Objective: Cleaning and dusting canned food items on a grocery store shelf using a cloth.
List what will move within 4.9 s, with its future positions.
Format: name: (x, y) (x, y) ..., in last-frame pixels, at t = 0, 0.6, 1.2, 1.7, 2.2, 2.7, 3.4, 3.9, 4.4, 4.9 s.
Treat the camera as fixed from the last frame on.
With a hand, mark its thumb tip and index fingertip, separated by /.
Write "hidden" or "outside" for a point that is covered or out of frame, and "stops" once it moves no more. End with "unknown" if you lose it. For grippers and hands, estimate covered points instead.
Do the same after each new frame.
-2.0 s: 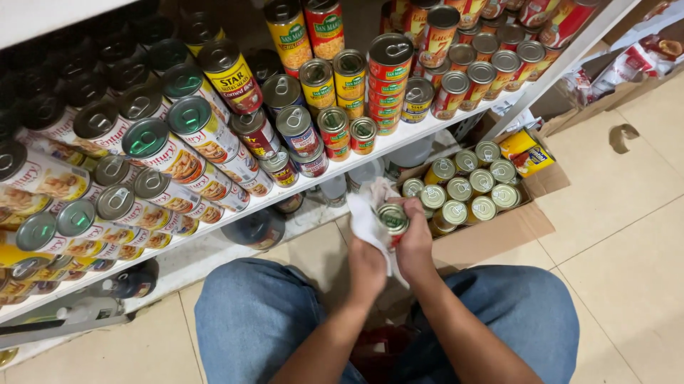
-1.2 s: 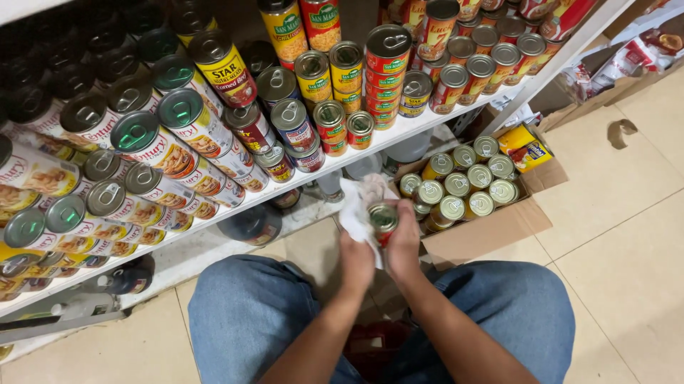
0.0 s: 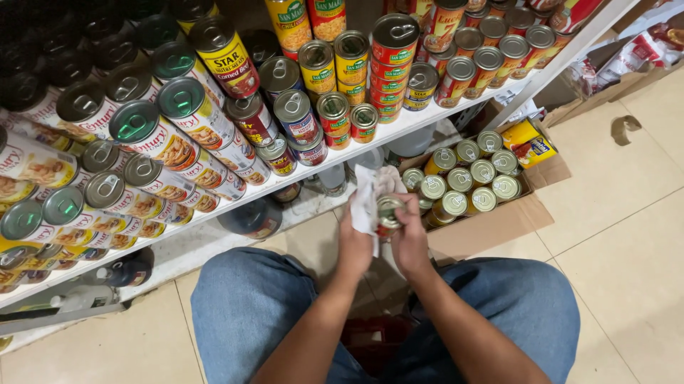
white cloth with dark green scrub pad: (368, 199) (388, 209) (411, 212) (423, 218) (387, 219) (395, 221) (393, 219) (390, 222) (390, 229) (375, 226)
small red San Marino can: (390, 213) (405, 200) hidden hidden (419, 216) (412, 219) (410, 220) (407, 215) (404, 210) (401, 206)
left hand: (370, 208)/(373, 185) (393, 226)/(382, 196) (405, 233)/(396, 200) (418, 241)/(416, 207) (389, 224)/(395, 208) (398, 225)/(391, 202) (396, 223)/(394, 209) (394, 222)/(390, 212) (397, 228)/(393, 216) (368, 207)/(371, 202)
right hand: (398, 204)/(391, 193) (408, 205)/(397, 187) (425, 195)/(412, 188) (460, 189)/(428, 194) (470, 190)/(410, 195) (441, 193)/(396, 207) (443, 190)/(398, 209) (435, 186)/(395, 208) (428, 185)/(389, 210) (419, 179)/(407, 186)

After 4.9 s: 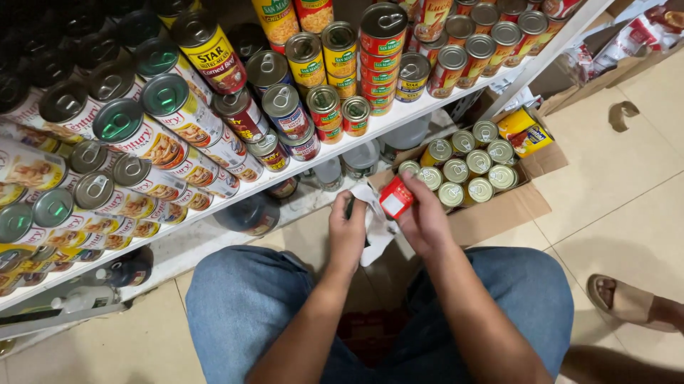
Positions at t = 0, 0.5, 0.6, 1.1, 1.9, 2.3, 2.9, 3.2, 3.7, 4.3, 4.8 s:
white cloth with dark green scrub pad: (371, 220) (382, 212) (375, 209) (368, 198) (390, 205) (358, 199) (350, 225) (352, 225) (354, 217) (346, 218) (355, 213)
small red San Marino can: (397, 198) (399, 191) (397, 193) (388, 181) (386, 175) (376, 181) (356, 185) (357, 185) (359, 178) (347, 182) (354, 129)
left hand: (363, 200)/(366, 195) (388, 214)/(379, 202) (380, 208)/(370, 196) (371, 198)/(363, 190) (389, 206)/(382, 197) (355, 201)/(370, 203) (337, 184)/(349, 196) (339, 186)/(345, 192) (347, 188)/(343, 179) (337, 187)/(338, 181) (345, 184)/(350, 188)
right hand: (414, 171)/(403, 178) (422, 166)/(397, 182) (423, 166)/(399, 181) (406, 168)/(389, 182) (403, 171)/(390, 187) (399, 178)/(389, 178) (349, 219)/(363, 168) (353, 217)/(366, 175) (363, 205)/(375, 163) (352, 210)/(361, 167) (371, 145)/(388, 106)

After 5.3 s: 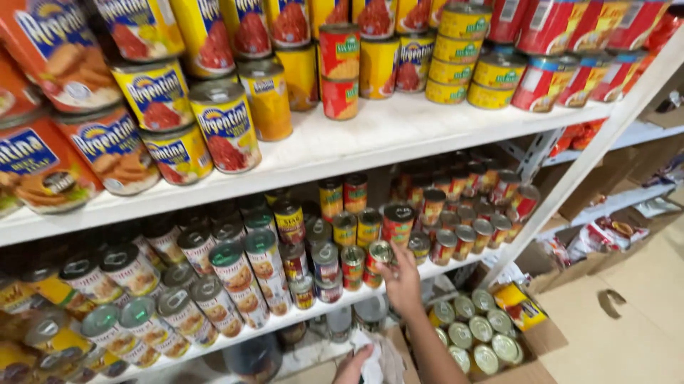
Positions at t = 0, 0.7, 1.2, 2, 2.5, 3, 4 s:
white cloth with dark green scrub pad: (376, 357) (369, 350) (380, 367) (389, 368) hidden hidden (406, 332)
small red San Marino can: (340, 51) (340, 51) (340, 51) (340, 51) (340, 51) (396, 76) hidden
right hand: (377, 265)/(390, 241) (384, 273)/(397, 251) (386, 274)/(402, 255) (427, 244)/(433, 234) (371, 57)/(401, 38) (397, 91)/(399, 76) (398, 344)/(404, 317)

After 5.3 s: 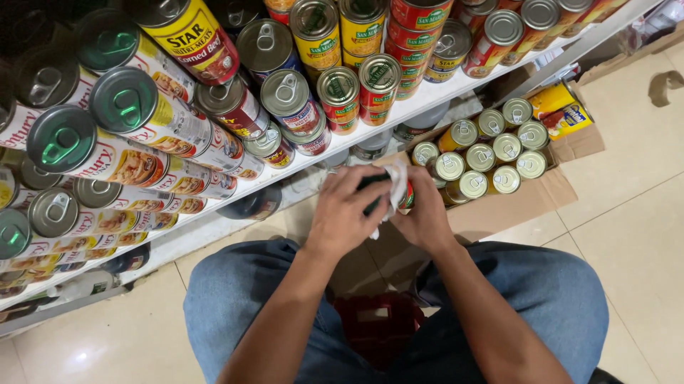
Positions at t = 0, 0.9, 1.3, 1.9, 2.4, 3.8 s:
white cloth with dark green scrub pad: (389, 190) (397, 183) (401, 159) (403, 167) (402, 176) (362, 164)
small red San Marino can: (406, 196) (412, 177) (415, 167) hidden hidden (383, 193)
left hand: (387, 192)/(394, 186) (396, 190)/(399, 184) (399, 165)/(406, 153) (402, 177)/(409, 164) (399, 186)/(403, 177) (382, 194)/(363, 150)
right hand: (384, 203)/(395, 174) (377, 188)/(392, 161) (387, 169)/(400, 142) (380, 172)/(392, 142) (375, 186)/(392, 153) (361, 219)/(393, 165)

